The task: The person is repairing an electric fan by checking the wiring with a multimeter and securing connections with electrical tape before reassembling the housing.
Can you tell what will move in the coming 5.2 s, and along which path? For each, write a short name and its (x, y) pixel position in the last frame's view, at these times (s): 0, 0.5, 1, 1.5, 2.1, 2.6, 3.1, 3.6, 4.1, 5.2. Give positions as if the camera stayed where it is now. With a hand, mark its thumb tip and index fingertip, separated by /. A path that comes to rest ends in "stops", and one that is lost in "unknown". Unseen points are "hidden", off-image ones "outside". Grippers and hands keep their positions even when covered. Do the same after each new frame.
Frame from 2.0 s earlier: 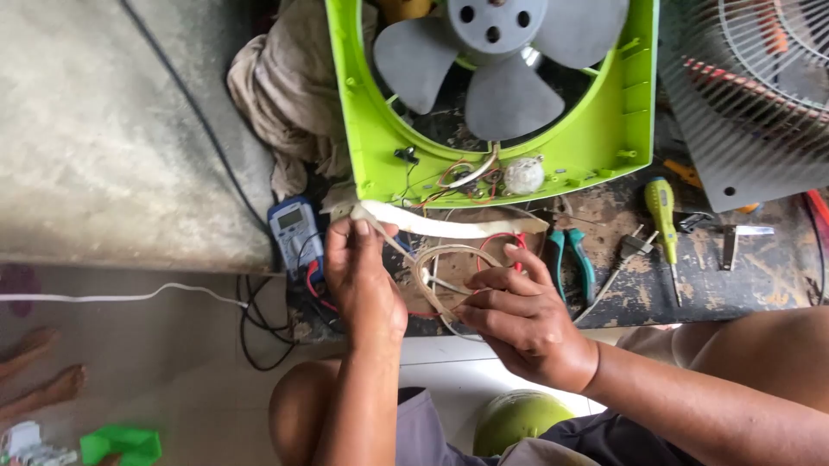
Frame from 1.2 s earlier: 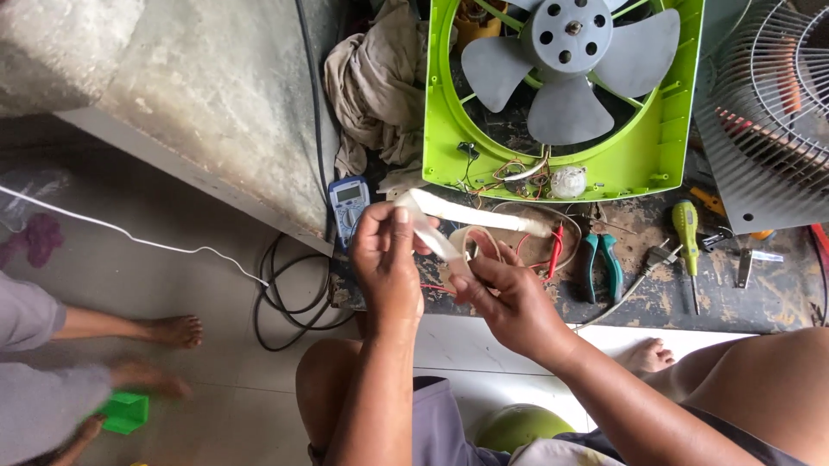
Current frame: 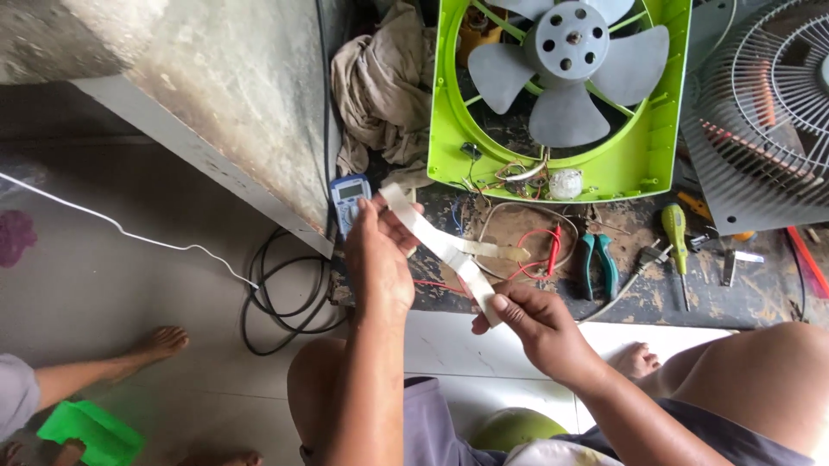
roll of cream tape: (481, 291) (454, 268) (457, 268) (459, 265) (451, 323) (467, 343) (515, 355) (539, 346) (566, 275) (557, 250)
long strip of cream tape: (434, 236) (401, 212) (408, 203) (397, 204) (407, 222) (424, 235) (425, 228) (431, 222) (495, 229) (489, 219)
left hand: (359, 201)/(388, 193) (415, 220)/(386, 194) (449, 236)/(395, 181) (394, 209)/(374, 182) (363, 189)/(334, 163) (376, 185)/(347, 159) (377, 194)/(351, 164) (374, 198)/(355, 165) (536, 287)/(530, 251) (520, 269)/(514, 246)
right hand: (494, 300)/(477, 324) (477, 285)/(463, 305) (477, 288)/(460, 302) (441, 304)/(436, 296) (459, 368)/(434, 350) (476, 397)/(463, 380) (524, 402)/(517, 389) (534, 381)/(531, 368) (559, 320)/(548, 302) (554, 287)/(541, 278)

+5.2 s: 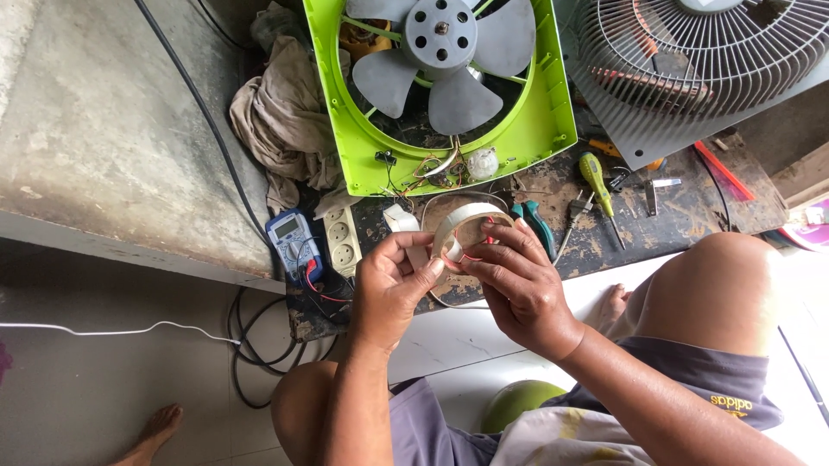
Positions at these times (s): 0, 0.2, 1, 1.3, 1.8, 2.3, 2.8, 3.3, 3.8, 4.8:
roll of cream tape: (471, 234) (474, 236) (463, 234) (456, 242) (488, 272) (508, 277) (501, 269) (496, 248) (478, 232) (520, 246)
long strip of cream tape: (403, 223) (402, 224) (402, 221) (401, 221) (390, 232) (407, 247) (422, 211) (432, 216) (430, 211) (439, 230)
left hand: (444, 262)/(436, 240) (445, 263)/(437, 241) (433, 250)/(430, 254) (429, 250)/(425, 255) (377, 233)/(377, 238) (360, 242)/(366, 234) (464, 257)/(467, 237) (467, 259)/(461, 262) (446, 243)/(444, 252) (424, 238)/(419, 210)
right hand: (478, 271)/(460, 266) (476, 272)/(460, 268) (449, 270)/(452, 265) (452, 272)/(453, 273) (502, 307)/(494, 316) (531, 304)/(519, 299) (526, 294)/(510, 293) (497, 284)/(491, 274) (469, 265)/(473, 259) (563, 264)/(539, 261)

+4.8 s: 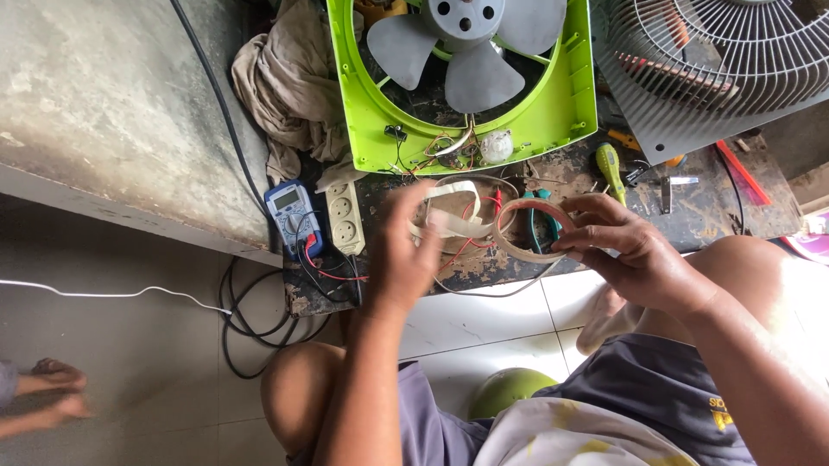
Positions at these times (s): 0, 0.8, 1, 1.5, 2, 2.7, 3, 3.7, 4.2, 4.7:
roll of cream tape: (534, 229) (489, 243) (486, 236) (484, 238) (527, 236) (612, 218) (547, 228) (461, 262) (471, 256) (473, 255)
long strip of cream tape: (451, 207) (443, 200) (442, 197) (439, 201) (445, 206) (438, 219) (440, 206) stops
left hand: (437, 213)/(432, 184) (451, 242)/(452, 243) (449, 234)/(448, 237) (466, 246)/(467, 244) (456, 244)/(448, 248) (397, 218)/(399, 220) (407, 222)/(405, 178) (439, 243)/(452, 228) (463, 243)/(457, 247) (446, 233)/(459, 243)
right hand: (576, 250)/(553, 246) (517, 245)/(493, 239) (511, 252)/(484, 240) (479, 253)/(476, 252) (548, 268)/(534, 262) (634, 252)/(617, 236) (565, 259)/(558, 247) (491, 301)/(486, 264) (502, 252)/(483, 253) (510, 255)/(491, 249)

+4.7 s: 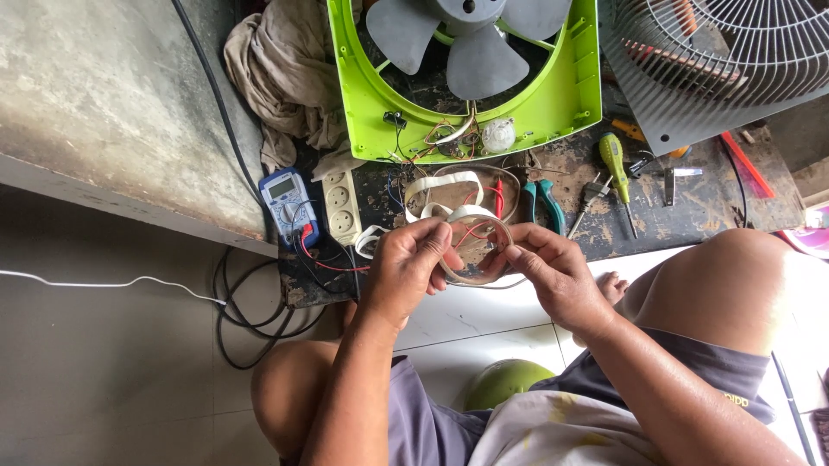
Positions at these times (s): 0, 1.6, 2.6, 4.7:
long strip of cream tape: (440, 192) (436, 194) (437, 185) (608, 174)
left hand: (445, 224)/(459, 234) (463, 229)/(451, 215) (468, 215)/(438, 192) unknown
right hand: (511, 246)/(491, 240) outside (804, 262)/(789, 248) (621, 191)/(621, 194)

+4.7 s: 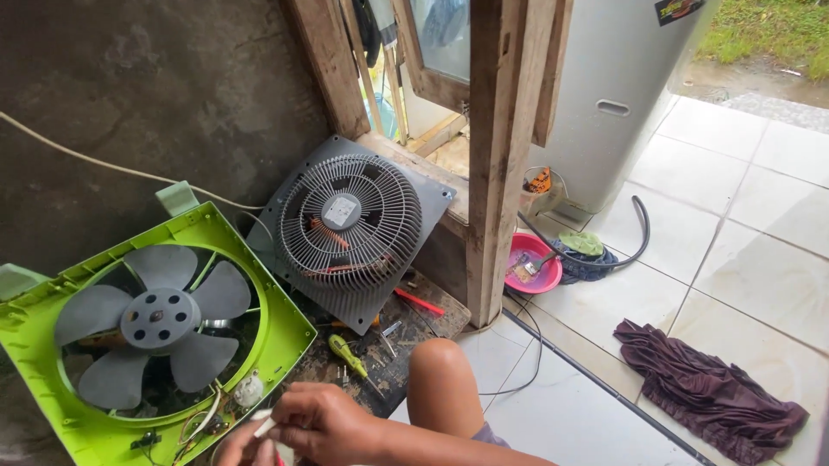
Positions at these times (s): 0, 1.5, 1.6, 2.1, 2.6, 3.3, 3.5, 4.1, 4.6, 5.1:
long strip of cream tape: (264, 423) (226, 451) (220, 452) outside outside outside outside outside outside outside
right hand: (268, 436)/(278, 432) (290, 376)/(295, 381) (283, 385)/(287, 385) (217, 438)/(212, 434) (239, 381)/(239, 374) outside outside outside outside outside

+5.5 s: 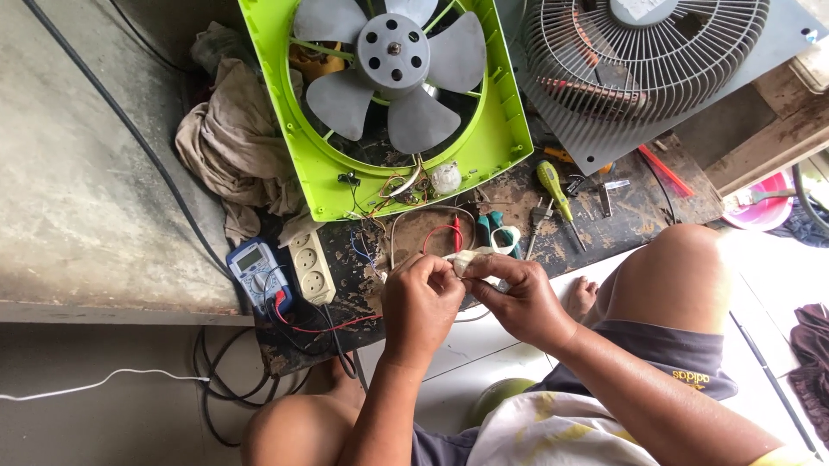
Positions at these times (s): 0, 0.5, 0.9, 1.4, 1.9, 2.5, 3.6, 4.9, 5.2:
long strip of cream tape: (471, 259) (476, 258) (473, 258) (475, 267) (475, 262) (474, 267) (484, 266) (485, 282) (490, 282)
left hand: (448, 275)/(449, 275) (454, 277)/(451, 279) (457, 286)/(453, 287) (448, 288)/(454, 291) (465, 287)/(462, 294) (453, 280)/(450, 290) (470, 289)/(473, 263) (460, 274)/(464, 280) (463, 271)/(467, 280)
right hand: (464, 284)/(461, 278) (470, 282)/(465, 278) (472, 282)/(466, 286) (483, 276)/(477, 284) (482, 273)/(479, 285) (487, 278)/(484, 291) (499, 270)/(490, 282) (507, 290)/(506, 303) (515, 290)/(514, 302)

